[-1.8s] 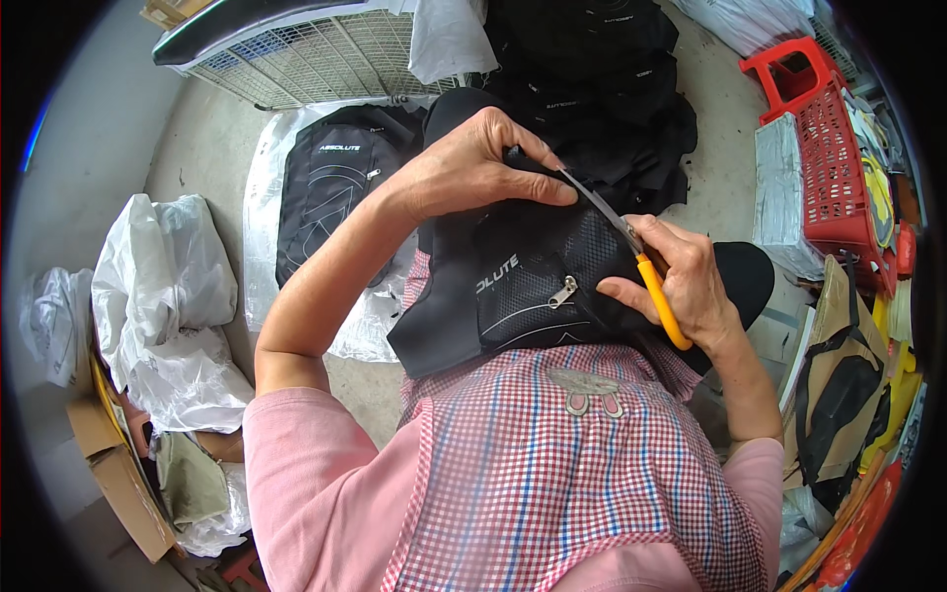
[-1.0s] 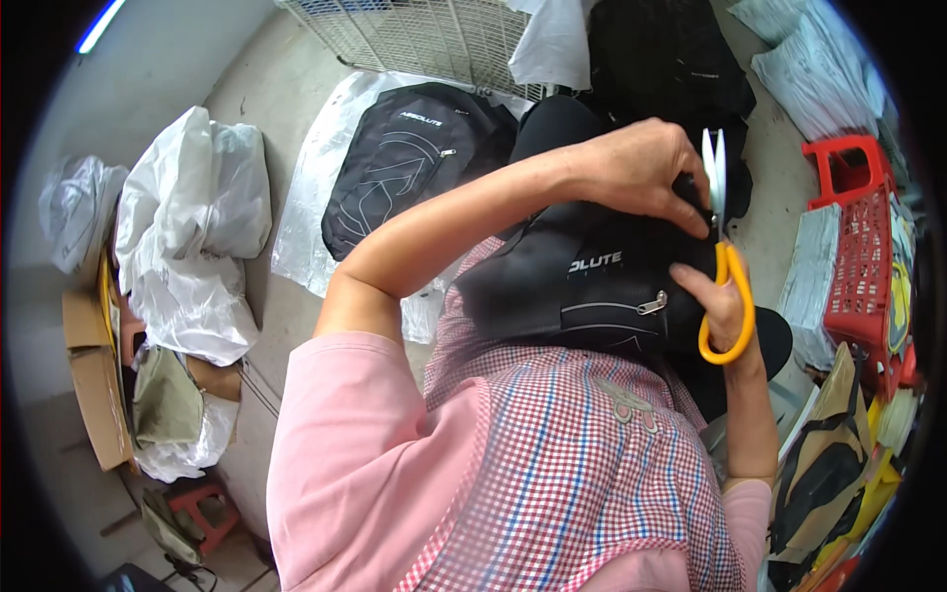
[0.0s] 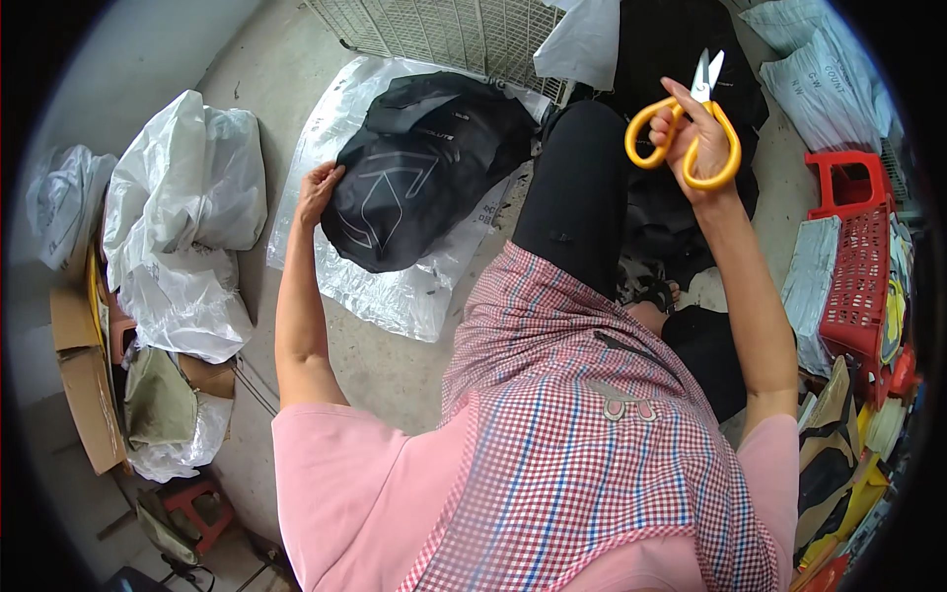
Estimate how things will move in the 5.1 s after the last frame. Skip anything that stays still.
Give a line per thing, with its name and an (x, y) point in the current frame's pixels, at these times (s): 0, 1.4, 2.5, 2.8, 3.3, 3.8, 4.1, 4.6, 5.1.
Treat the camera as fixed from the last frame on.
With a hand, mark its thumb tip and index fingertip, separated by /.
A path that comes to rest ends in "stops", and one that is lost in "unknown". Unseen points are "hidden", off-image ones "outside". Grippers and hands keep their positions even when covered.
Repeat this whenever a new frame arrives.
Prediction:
yellow-handled scissors: (695, 110) (732, 243) (747, 237) (749, 245) (757, 241) (808, 261) stops
black printed backpack panel: (422, 170) (404, 175) (408, 171) (421, 165) (394, 166) (388, 140) stops
left hand: (344, 166)/(347, 164) (421, 121)/(416, 91) (430, 135)/(410, 129) (452, 88)/(423, 67) (498, 93)/(484, 81) (668, 216)/(680, 192) (671, 235)/(687, 206) (641, 270)/(660, 272) (641, 168)/(645, 167)
right hand: (683, 95)/(665, 85) (722, 236)/(715, 225) (737, 234)/(728, 221) (735, 241)/(725, 227) (746, 240)/(736, 225) (805, 256)/(790, 238) (807, 263)/(789, 248) (806, 257)/(786, 244) (801, 255)/(786, 238)

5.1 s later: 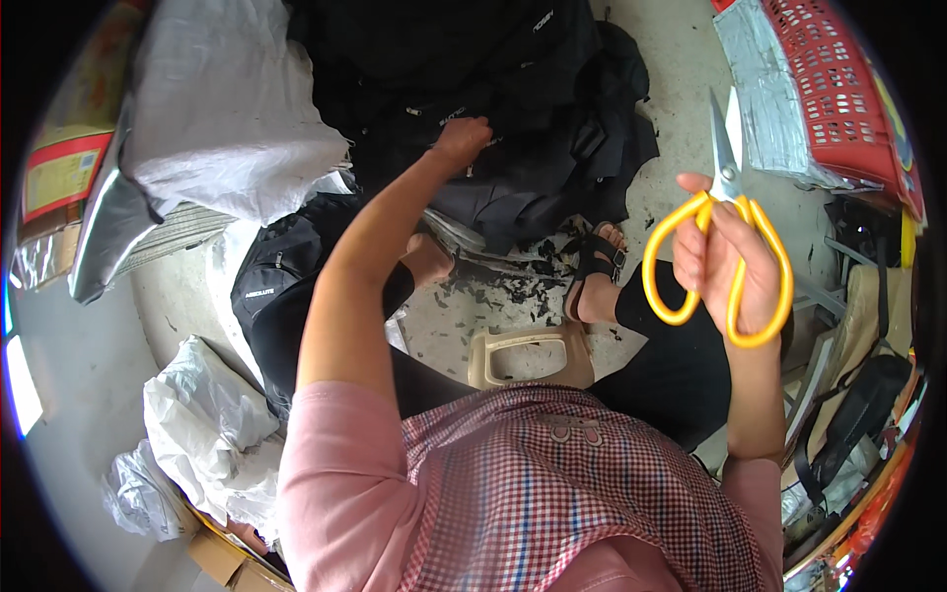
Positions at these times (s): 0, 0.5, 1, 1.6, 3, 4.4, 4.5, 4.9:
yellow-handled scissors: (725, 200) (693, 165) (548, 341) (545, 421) (583, 436) (724, 337) (713, 322) (538, 364)
black printed backpack panel: (473, 118) (275, 337) (393, 578) (378, 579) outside outside outside (385, 573)
left hand: (475, 141)/(479, 134) (212, 133)/(203, 125) (431, 482)/(476, 465) (479, 475)/(522, 486) (477, 460)/(480, 446) unknown
right hand: (719, 202)/(679, 173) (669, 168)/(642, 155) (520, 364)/(511, 343) (518, 441)/(510, 419) (578, 443)/(552, 420) (682, 364)/(691, 302) (657, 340)/(686, 289) (515, 403)/(506, 363)

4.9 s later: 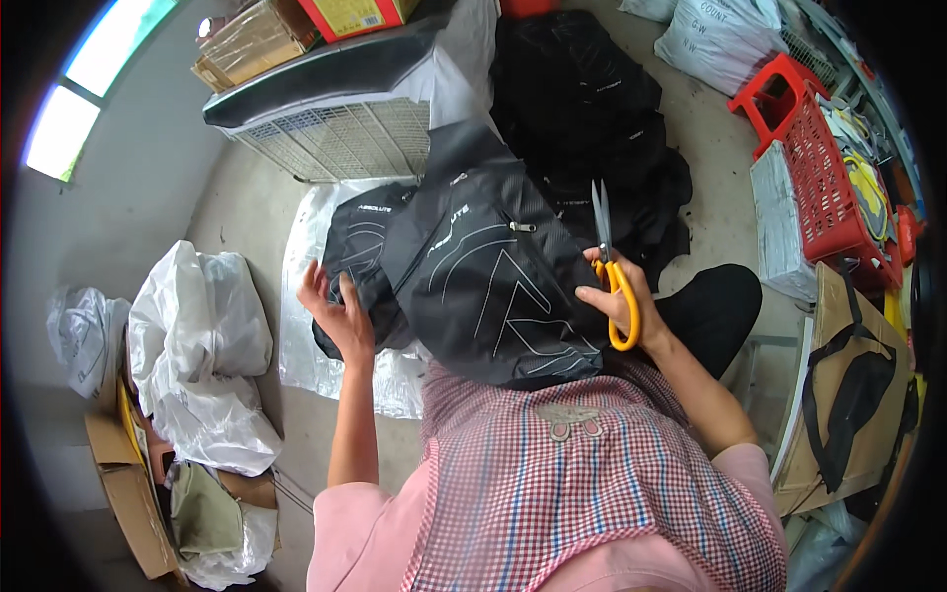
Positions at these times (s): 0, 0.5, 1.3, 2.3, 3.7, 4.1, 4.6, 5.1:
yellow-handled scissors: (608, 260) (624, 269) (565, 214) (568, 199) (620, 138) (658, 224) (651, 232) (641, 238)
black printed backpack panel: (496, 274) (513, 291) (529, 289) (525, 299) (403, 264) (394, 266) (381, 187) (381, 277)
left hand: (355, 277)/(337, 262) (511, 188)/(510, 166) (512, 187)/(503, 187) (516, 200)/(513, 195) (328, 300)/(320, 307) (324, 297)/(323, 303) (291, 188)/(294, 194) (312, 311)/(305, 313)
right hand: (584, 295)/(585, 263) (607, 301)/(603, 268) (542, 251)/(544, 185) (538, 233)/(550, 205) (597, 140)/(589, 131) (646, 218)/(639, 210) (639, 227)/(633, 219) (627, 238)/(623, 232)

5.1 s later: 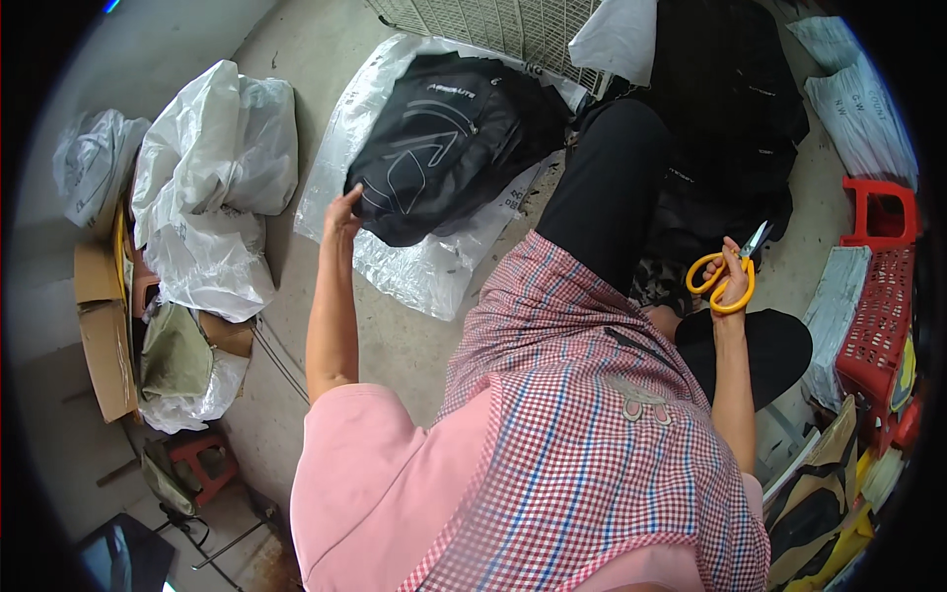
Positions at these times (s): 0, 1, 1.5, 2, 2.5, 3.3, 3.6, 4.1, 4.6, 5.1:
yellow-handled scissors: (738, 258) (695, 270) (731, 251) (787, 254) (803, 266) (821, 303) (818, 311) (803, 367) (799, 371) (896, 345)
black printed backpack panel: (441, 145) (437, 103) stops
black printed backpack panel: hidden (693, 176) (693, 176) (693, 176) (683, 168) (759, 263) (728, 284) (743, 315) (740, 317) (808, 247)
left hand: (360, 163)/(350, 162) (451, 137)/(421, 104) (412, 175)/(380, 158) (645, 119)/(646, 120) (642, 145)/(631, 139) (783, 249)/(807, 247) (781, 255)/(788, 237) (802, 308)/(792, 302) (808, 316)/(796, 314) (754, 45)/(756, 65)
right hand: (727, 249)/(724, 238) (677, 270)/(687, 259) (714, 250)/(713, 237) (781, 252)/(767, 239) (799, 262)/(784, 246) (797, 285)/(831, 268) (772, 315)/(803, 275) (760, 376)/(813, 326) (761, 377)/(798, 347) (875, 308)/(912, 312)

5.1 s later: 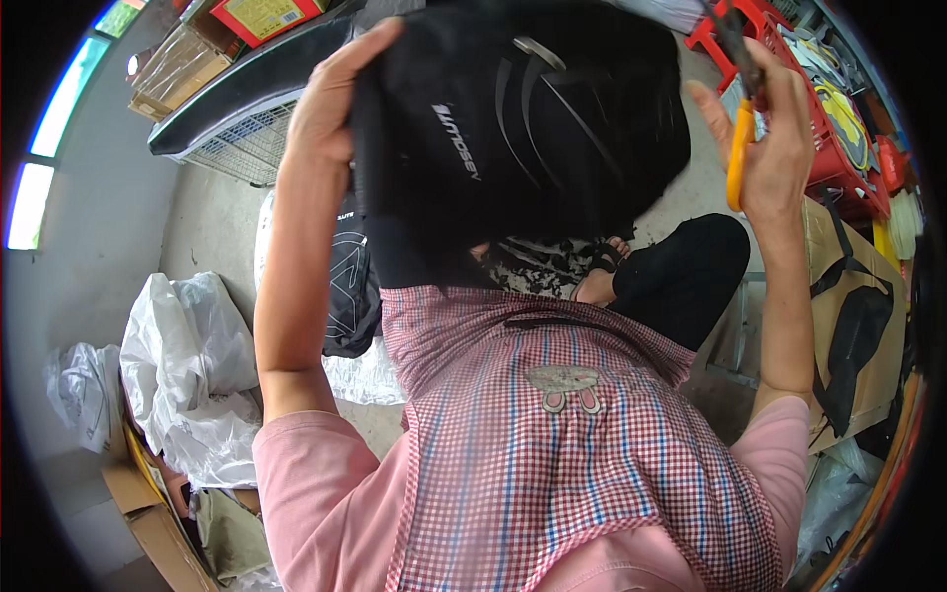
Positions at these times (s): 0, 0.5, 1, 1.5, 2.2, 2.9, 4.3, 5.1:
yellow-handled scissors: (747, 98) (568, 185) (554, 170) (571, 187) (595, 248) (619, 230) (616, 186) (644, 156)
black printed backpack panel: (511, 133) (419, 208) (427, 230) (445, 232) (441, 226) (461, 215) (286, 160) (316, 247)
left hand: (395, 46)/(421, 51) (322, 245)/(343, 232) (339, 288)/(339, 275) (517, 234)/(515, 203) (527, 229)/(512, 225) (566, 159)/(551, 130) (171, 229)/(174, 218) (496, 152)/(499, 153)
right hand: (696, 97)/(728, 51) (544, 205)/(543, 185) (529, 207)/(523, 171) (530, 223)/(528, 176) (581, 268)/(576, 227) (605, 248)/(604, 231) (588, 187)/(570, 189) (631, 160)/(618, 155)

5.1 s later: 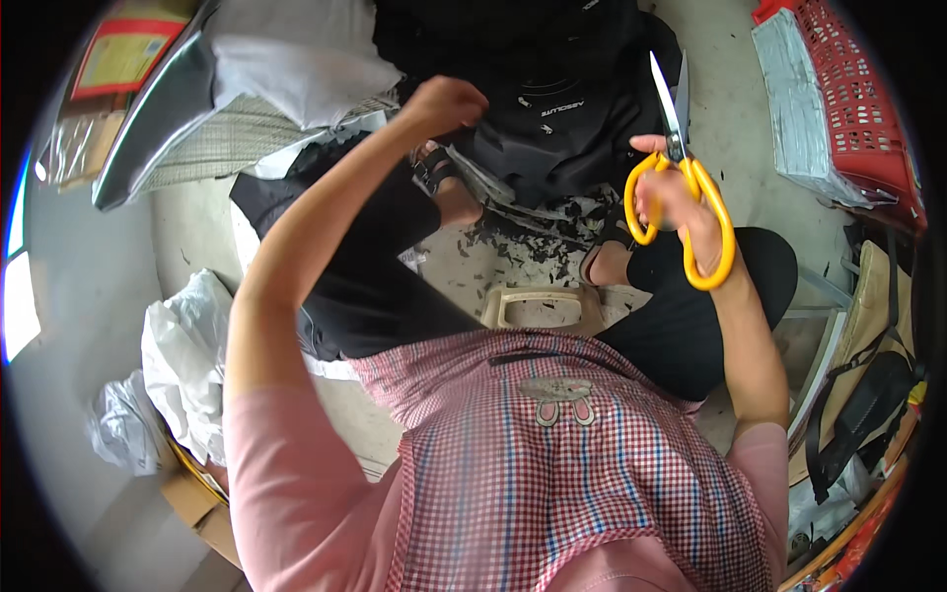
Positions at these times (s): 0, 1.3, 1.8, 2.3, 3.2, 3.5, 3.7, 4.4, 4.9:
yellow-handled scissors: (678, 160) (671, 284) (646, 440) (649, 414) (600, 257) (551, 265) (558, 288) (579, 320) (587, 321)
black printed backpack panel: (559, 101) (428, 310) (456, 408) (467, 415) (384, 228) (391, 273) (395, 285) (396, 307) (390, 306)
left hand: (469, 115)/(475, 112) (501, 293)/(482, 266) (488, 416)/(449, 390) (519, 432)/(499, 420) (269, 299)/(298, 265) (302, 329)/(323, 300) (310, 336)/(301, 313) (485, 309)/(473, 289) (486, 311)/(476, 292)
right hand: (660, 170)/(639, 149) (590, 299)/(619, 217) (572, 445)/(600, 397) (584, 451)/(629, 388) (559, 287)/(568, 242) (519, 311)/(514, 265) (521, 331)/(511, 284) (548, 328)/(547, 275) (556, 349)/(566, 296)

